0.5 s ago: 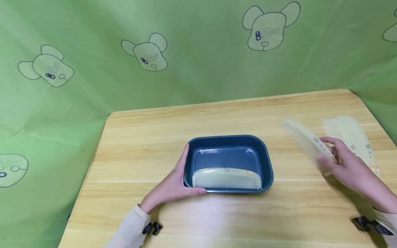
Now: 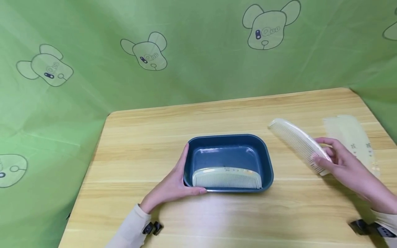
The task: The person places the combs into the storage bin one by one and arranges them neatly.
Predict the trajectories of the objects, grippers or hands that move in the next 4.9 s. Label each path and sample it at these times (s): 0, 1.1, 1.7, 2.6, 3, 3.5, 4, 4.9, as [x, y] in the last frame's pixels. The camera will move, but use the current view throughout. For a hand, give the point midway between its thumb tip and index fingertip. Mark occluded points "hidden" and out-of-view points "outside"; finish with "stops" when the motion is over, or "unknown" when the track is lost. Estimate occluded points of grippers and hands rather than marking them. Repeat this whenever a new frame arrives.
pale translucent comb: [301, 143] [276, 145] [258, 152] [235, 163] [231, 172] [229, 176] stops
right hand: [321, 149] [300, 149] [282, 150] [260, 161] [252, 165] [250, 169] [248, 170] [247, 172]

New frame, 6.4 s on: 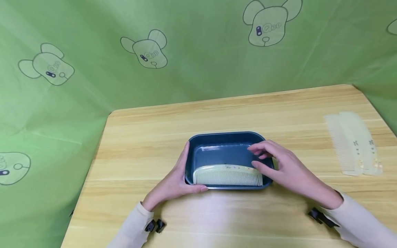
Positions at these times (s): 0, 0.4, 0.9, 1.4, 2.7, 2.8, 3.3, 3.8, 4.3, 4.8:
pale translucent comb: [344, 143] [344, 143] [344, 143] [344, 143] [344, 143] [344, 143] [341, 140] [340, 138] [337, 139] [330, 137]
right hand: [258, 157] [268, 150] [286, 145] [303, 143] [345, 146] [346, 147] [355, 151] [362, 150] [363, 145] [351, 142]

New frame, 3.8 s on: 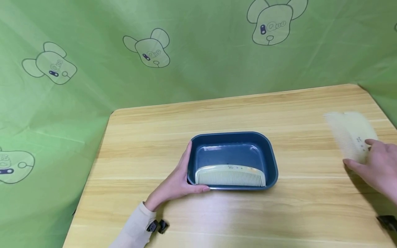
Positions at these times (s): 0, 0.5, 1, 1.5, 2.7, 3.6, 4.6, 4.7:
pale translucent comb: [347, 139] [344, 139] [337, 138] [323, 137] [285, 140] [256, 149] [237, 160] [235, 162]
right hand: [367, 150] [368, 146] [356, 142] [344, 141] [307, 142] [280, 148] [259, 158] [257, 159]

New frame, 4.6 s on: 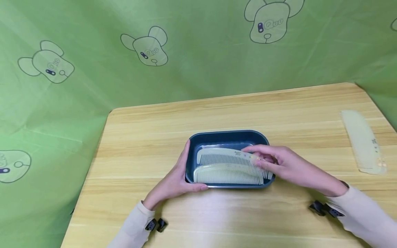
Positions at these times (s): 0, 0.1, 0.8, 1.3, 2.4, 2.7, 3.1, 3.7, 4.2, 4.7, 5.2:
pale translucent comb: [234, 158] [233, 160] [229, 172] stops
right hand: [257, 156] [255, 158] [248, 164] [247, 164] [248, 166] [249, 163] [254, 155] [270, 151] [291, 146] [320, 141] [342, 142]

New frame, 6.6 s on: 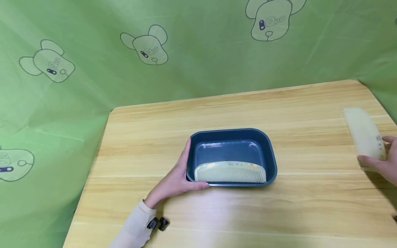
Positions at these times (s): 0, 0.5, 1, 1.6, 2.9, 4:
pale translucent comb: hidden [367, 136] [348, 136] [324, 135] [268, 143] [241, 155]

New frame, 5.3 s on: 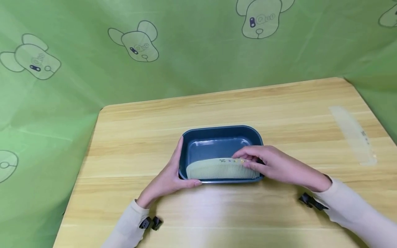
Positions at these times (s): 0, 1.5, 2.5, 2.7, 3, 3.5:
right hand: [246, 161] [247, 161] [276, 147] [287, 142] [301, 140] [319, 137]

